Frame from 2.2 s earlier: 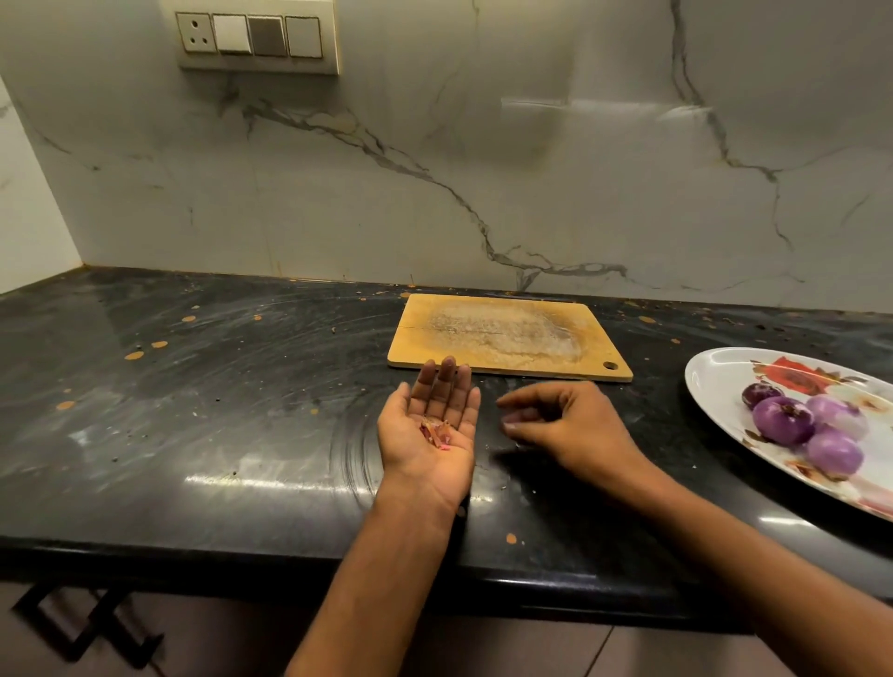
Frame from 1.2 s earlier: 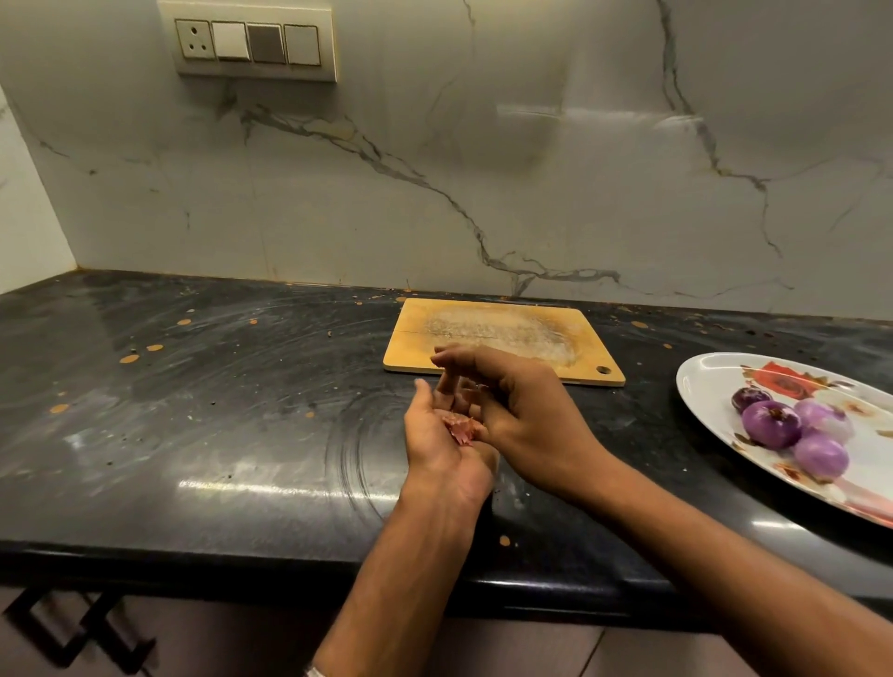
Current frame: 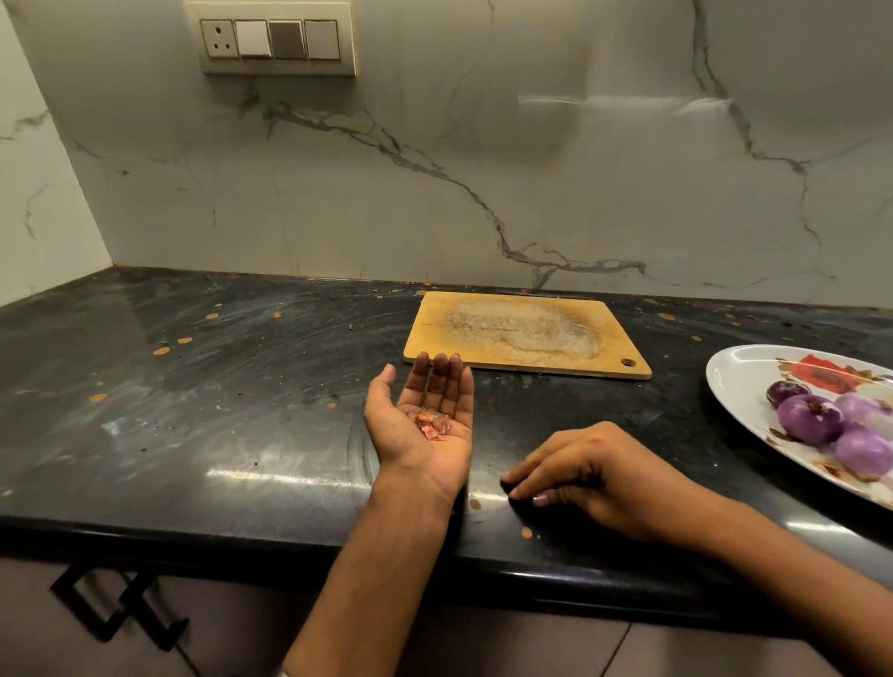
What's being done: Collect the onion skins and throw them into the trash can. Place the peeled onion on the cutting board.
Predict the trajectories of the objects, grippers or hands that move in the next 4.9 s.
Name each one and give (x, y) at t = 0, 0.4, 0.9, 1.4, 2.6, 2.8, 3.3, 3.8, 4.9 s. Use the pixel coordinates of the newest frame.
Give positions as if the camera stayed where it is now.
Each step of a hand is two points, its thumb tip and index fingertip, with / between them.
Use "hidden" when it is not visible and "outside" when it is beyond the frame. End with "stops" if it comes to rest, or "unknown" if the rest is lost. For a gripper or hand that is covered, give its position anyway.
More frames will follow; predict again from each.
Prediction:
onion skins: (433, 426) (442, 432) (459, 430) (458, 436) hidden hidden hidden hidden hidden
left hand: (402, 358)/(438, 351) (417, 366)/(452, 357) (434, 376)/(468, 355) (427, 371)/(462, 350) outside outside outside outside outside
right hand: (534, 492)/(509, 485) (539, 443)/(522, 427) (450, 404)/(446, 374) (459, 394)/(438, 371) outside outside outside outside outside

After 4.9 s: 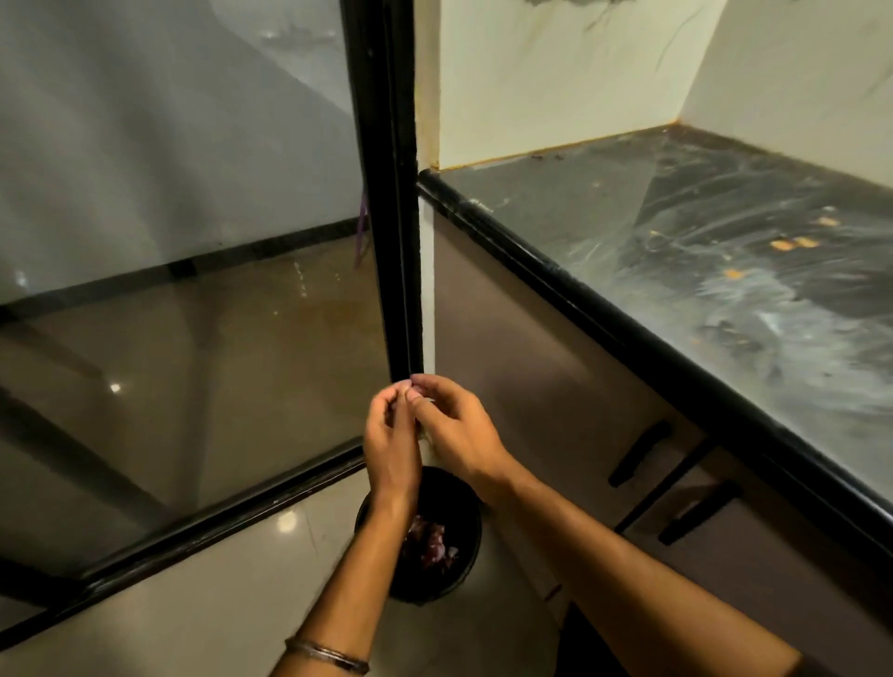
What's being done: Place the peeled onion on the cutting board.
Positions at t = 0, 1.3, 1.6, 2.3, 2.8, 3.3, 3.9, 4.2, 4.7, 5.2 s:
left hand: (407, 394)/(414, 387) outside outside outside outside outside unknown

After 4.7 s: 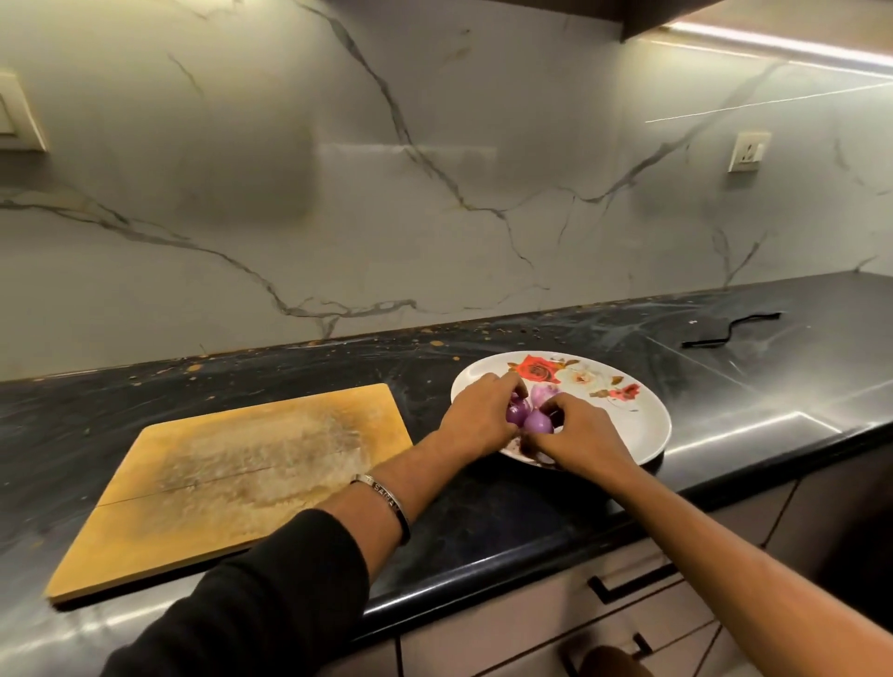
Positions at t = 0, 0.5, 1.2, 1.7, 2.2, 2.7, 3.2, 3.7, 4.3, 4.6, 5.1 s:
large dark purple onion: (516, 412) (363, 394) (210, 433) (222, 441) (215, 444) (218, 441) (243, 426) (242, 433) (236, 442) stops
light purple onion: (537, 424) (402, 391) (249, 430) (258, 433) (262, 435) (266, 431) (286, 425) (288, 427) (283, 429) stops
left hand: (518, 431)/(523, 395) (378, 413)/(373, 373) (221, 429)/(217, 412) (224, 424)/(227, 408) (238, 444)/(229, 407) (243, 460)/(230, 413) (253, 432)/(253, 398) (253, 455)/(250, 408) (258, 470)/(252, 404) (256, 471)/(249, 403) (292, 391)/(284, 358)
right hand: (524, 431)/(536, 410) (394, 404)/(395, 368) (238, 440)/(250, 401) (242, 442)/(259, 402) (240, 452)/(258, 399) (256, 439)/(265, 401) (271, 436)/(286, 397) (271, 443)/(284, 400) (277, 439)/(281, 400) (275, 445)/(280, 394) (318, 416)/(326, 369)

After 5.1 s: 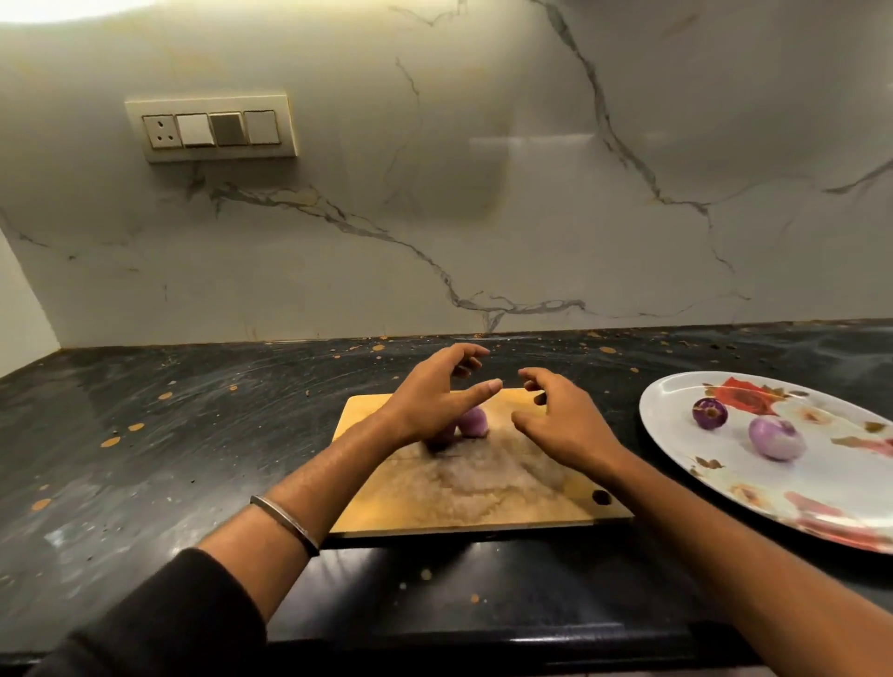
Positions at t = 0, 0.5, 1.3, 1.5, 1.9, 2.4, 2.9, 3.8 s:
large dark purple onion: (440, 436) (440, 436) (440, 436) (440, 436) (440, 436) (440, 436) (437, 424) (444, 417)
small dark purple onion: (709, 413) (709, 413) (669, 393) (578, 394) (458, 439) (445, 449) (447, 445) (452, 440)
pale pink-white onion: (776, 437) (776, 437) (724, 404) (631, 399) (495, 425) (482, 442) stops
left hand: (498, 386)/(487, 351) (721, 414)/(711, 367) (673, 408)/(676, 377) (586, 412)/(588, 379) (468, 452)/(456, 430) (457, 468)/(430, 409) (453, 466)/(442, 398) (466, 465)/(448, 389)
right hand: (513, 413)/(520, 366) (740, 420)/(755, 381) (692, 407)/(702, 377) (602, 410)/(610, 374) (476, 442)/(488, 401) (467, 461)/(477, 403) (468, 454)/(467, 387) (462, 458)/(471, 391)

